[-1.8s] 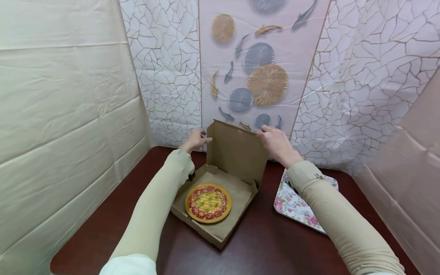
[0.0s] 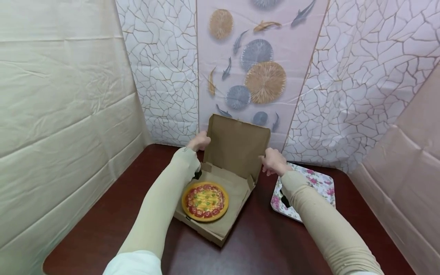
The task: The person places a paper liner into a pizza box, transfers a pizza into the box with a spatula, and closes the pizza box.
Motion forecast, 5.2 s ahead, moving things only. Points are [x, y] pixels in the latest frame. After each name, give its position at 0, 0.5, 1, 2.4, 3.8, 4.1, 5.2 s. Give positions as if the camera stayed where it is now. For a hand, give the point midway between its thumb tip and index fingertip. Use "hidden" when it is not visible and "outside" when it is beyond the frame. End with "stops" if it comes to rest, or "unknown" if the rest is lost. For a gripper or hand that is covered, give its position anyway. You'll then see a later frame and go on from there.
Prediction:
cardboard pizza box: [223, 174] [228, 173] [229, 171] [231, 173] [236, 174] [236, 174] [233, 171]
left hand: [212, 136] [213, 133] [215, 134] [217, 136] [224, 136] [224, 138] [220, 132]
right hand: [265, 160] [268, 154] [269, 150] [267, 169] [273, 172] [276, 168] [273, 162]

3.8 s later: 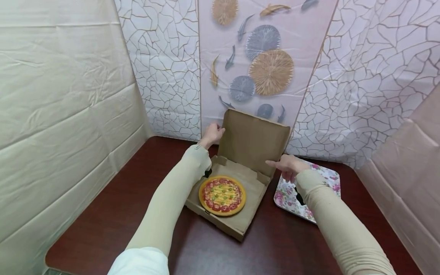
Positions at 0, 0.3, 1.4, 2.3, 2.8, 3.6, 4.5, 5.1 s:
left hand: [227, 130] [227, 132] [223, 126] [218, 124] [218, 127] [218, 138] [220, 140] [222, 139]
right hand: [277, 168] [280, 164] [278, 157] [274, 153] [272, 158] [271, 165] [273, 159] [274, 157]

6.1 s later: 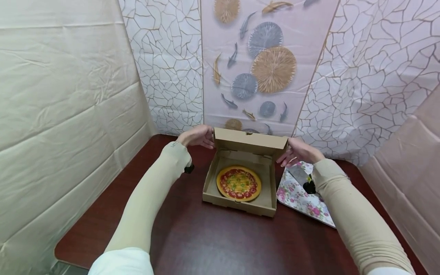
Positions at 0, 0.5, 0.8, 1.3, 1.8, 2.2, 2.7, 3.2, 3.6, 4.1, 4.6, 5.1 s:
left hand: [218, 135] [223, 134] [223, 137] [225, 146] [226, 153] [225, 156] [225, 157] [225, 158] [225, 160] [230, 165] [230, 169] [229, 168]
right hand: [282, 143] [282, 148] [281, 151] [279, 157] [277, 162] [277, 165] [277, 166] [276, 167] [277, 168] [273, 165] [271, 176] [273, 176]

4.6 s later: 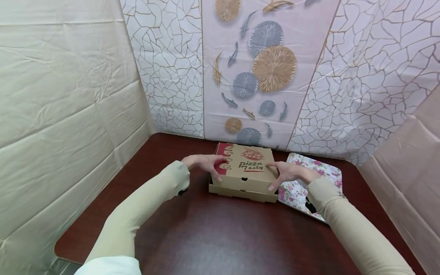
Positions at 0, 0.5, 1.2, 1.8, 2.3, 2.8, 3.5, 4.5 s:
left hand: [230, 167] [229, 167] [227, 170] [226, 173] [227, 173] [226, 174] [226, 177] [241, 151]
right hand: [271, 175] [273, 175] [272, 179] [272, 181] [271, 181] [271, 181] [272, 183] [259, 157]

